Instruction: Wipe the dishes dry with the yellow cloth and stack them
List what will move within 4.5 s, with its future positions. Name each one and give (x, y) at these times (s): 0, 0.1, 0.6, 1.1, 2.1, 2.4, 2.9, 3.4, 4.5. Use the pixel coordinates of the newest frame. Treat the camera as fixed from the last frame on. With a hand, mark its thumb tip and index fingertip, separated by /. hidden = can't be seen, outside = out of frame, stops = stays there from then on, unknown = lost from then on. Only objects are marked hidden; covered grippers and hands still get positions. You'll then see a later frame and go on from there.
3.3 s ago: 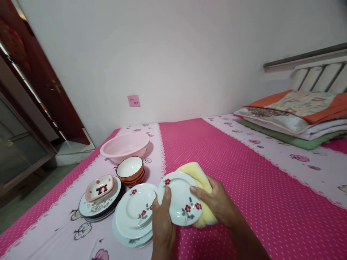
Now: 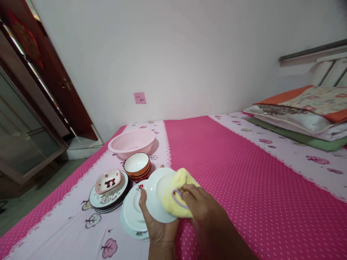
yellow cloth: (179, 194) (175, 202) (181, 201) (189, 180) (223, 196) (224, 194) (222, 181) (217, 194) (298, 179)
small white plate with red flowers: (161, 194) (161, 188) (161, 192) (181, 202) (202, 177) (204, 176) (216, 197) (214, 182) (191, 165)
left hand: (145, 188)/(161, 170) (148, 187)/(167, 173) (148, 186)/(166, 174) (165, 185)/(178, 173) (193, 189)/(189, 176) (196, 192)/(190, 176) (203, 195)/(206, 201) (205, 193)/(203, 191) (179, 161)/(178, 163)
right hand: (185, 201)/(176, 196) (174, 210)/(166, 204) (173, 208)/(169, 208) (199, 189)/(187, 179) (214, 172)/(212, 170) (215, 171)/(213, 169) (218, 179)/(215, 172) (220, 198)/(207, 197) (334, 172)/(319, 168)

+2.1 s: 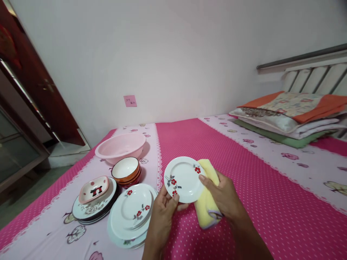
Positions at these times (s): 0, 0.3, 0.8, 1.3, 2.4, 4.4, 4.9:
yellow cloth: (208, 196) (208, 194) (207, 181) (204, 194) (268, 175) hidden hidden
small white plate with red flowers: (184, 180) (184, 179) (194, 198) (191, 185) (175, 168) stops
left hand: (180, 191)/(177, 179) (182, 194)/(177, 178) (188, 197)/(193, 202) (192, 194)/(191, 192) (170, 164)/(169, 166) (123, 204)/(116, 212) (119, 202)/(113, 206)
right hand: (199, 173)/(198, 171) (199, 173)/(199, 171) (204, 180)/(201, 174) (206, 198)/(194, 199) (294, 168)/(284, 165) unknown

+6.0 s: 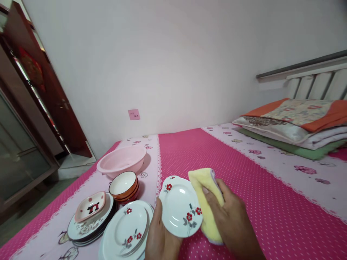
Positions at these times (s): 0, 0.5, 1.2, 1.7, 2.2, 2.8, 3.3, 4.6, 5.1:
yellow cloth: (207, 201) (183, 200) (181, 199) (166, 224) (197, 199) (195, 224) (173, 226) (188, 233) (167, 237)
small white plate with red flowers: (180, 208) (171, 220) (172, 227) (181, 228) (190, 229) (180, 243) (153, 214) (161, 237) (145, 215)
left hand: (156, 198)/(170, 189) (149, 202)/(164, 192) (161, 208)/(168, 198) unknown
right hand: (206, 186)/(206, 187) (187, 210)/(181, 199) (175, 208)/(162, 196) (158, 247)/(148, 248) (203, 193)/(197, 182) (183, 213)/(179, 195) (164, 202)/(165, 199) (169, 225)/(167, 209) (156, 216)/(160, 205)

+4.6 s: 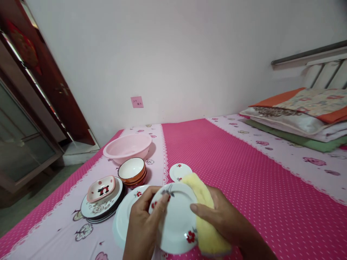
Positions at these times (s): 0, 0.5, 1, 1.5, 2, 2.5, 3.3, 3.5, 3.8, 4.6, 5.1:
yellow cloth: (207, 215) (184, 218) (217, 213) (217, 208) (194, 181) (200, 209) (221, 231) (219, 222) (215, 217) (200, 205) (203, 208)
small white plate with red flowers: (176, 218) (157, 197) (183, 215) (185, 202) (185, 198) (175, 196) (192, 198) (201, 183) (201, 179) (180, 173) (180, 173)
left hand: (169, 195)/(167, 192) (144, 188)/(139, 186) (170, 188)/(172, 187) (168, 185)/(170, 178) (171, 185)/(175, 176) (156, 185)/(165, 177) (178, 191)/(186, 186) (185, 198)/(188, 195) (181, 200)/(183, 196) (179, 197)/(182, 195) (182, 198)/(185, 196)
right hand: (188, 207)/(182, 192) (173, 199)/(173, 188) (200, 202)/(194, 187) (200, 191)/(195, 183) (194, 187)/(192, 169) (202, 222)/(193, 232) (202, 194)/(201, 206) (208, 188)/(207, 197) (206, 185)/(205, 193) (187, 178)/(189, 186) (189, 180)/(191, 183)

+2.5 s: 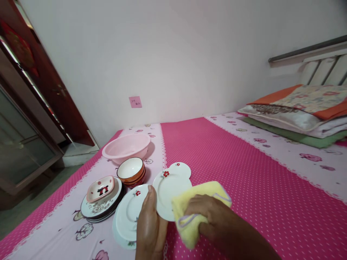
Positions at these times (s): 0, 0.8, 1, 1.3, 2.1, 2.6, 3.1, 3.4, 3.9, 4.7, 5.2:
yellow cloth: (196, 206) (218, 227) (216, 219) (212, 214) (199, 202) (201, 205) (195, 210) (204, 207) (199, 207) stops
small white plate with red flowers: (172, 194) (190, 196) (198, 181) (198, 177) (178, 172) stops
small white plate with red flowers: (137, 205) (137, 205) (137, 205) (137, 205) (137, 205) (137, 205) (137, 205) (137, 205) (137, 205) (134, 212) (133, 213)
left hand: (154, 183)/(163, 175) (176, 189)/(184, 185) (182, 196)/(186, 193) (179, 198)/(181, 194) (177, 195)/(180, 193) (180, 196)/(183, 194) (182, 195)/(185, 193) (193, 194)/(192, 189) (189, 191)/(189, 187) (124, 202)/(118, 202) (124, 204)/(124, 204)
right hand: (198, 218)/(189, 228) (199, 191)/(198, 203) (205, 185)/(205, 195) (203, 183)/(203, 190) (186, 177)/(187, 184) (188, 179)/(189, 181) (188, 183)/(190, 188) (206, 186)/(205, 189) (209, 192)/(204, 188) (201, 195)/(200, 194) (201, 195)/(201, 195)

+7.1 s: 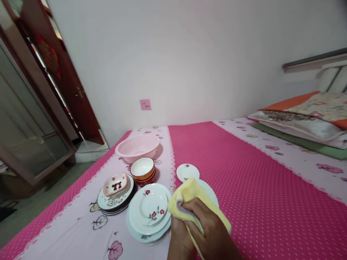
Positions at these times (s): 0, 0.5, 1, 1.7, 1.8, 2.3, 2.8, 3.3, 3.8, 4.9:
yellow cloth: (192, 204) (220, 199) (219, 192) (226, 207) (225, 206) (204, 228) (214, 227) (200, 191) (195, 200) (213, 195)
small white plate with red flowers: (192, 204) (196, 204) (204, 215) (219, 237) (215, 233) (188, 195) (199, 193) (188, 195) hidden (203, 213)
right hand: (191, 218)/(182, 212) (215, 211)/(205, 206) (210, 195)/(200, 187) (217, 208)/(214, 200) (215, 209)/(210, 199) (196, 195)/(192, 190) (206, 193)/(202, 191) (202, 208)/(195, 192) (196, 220)/(184, 201) (221, 200)/(209, 184)

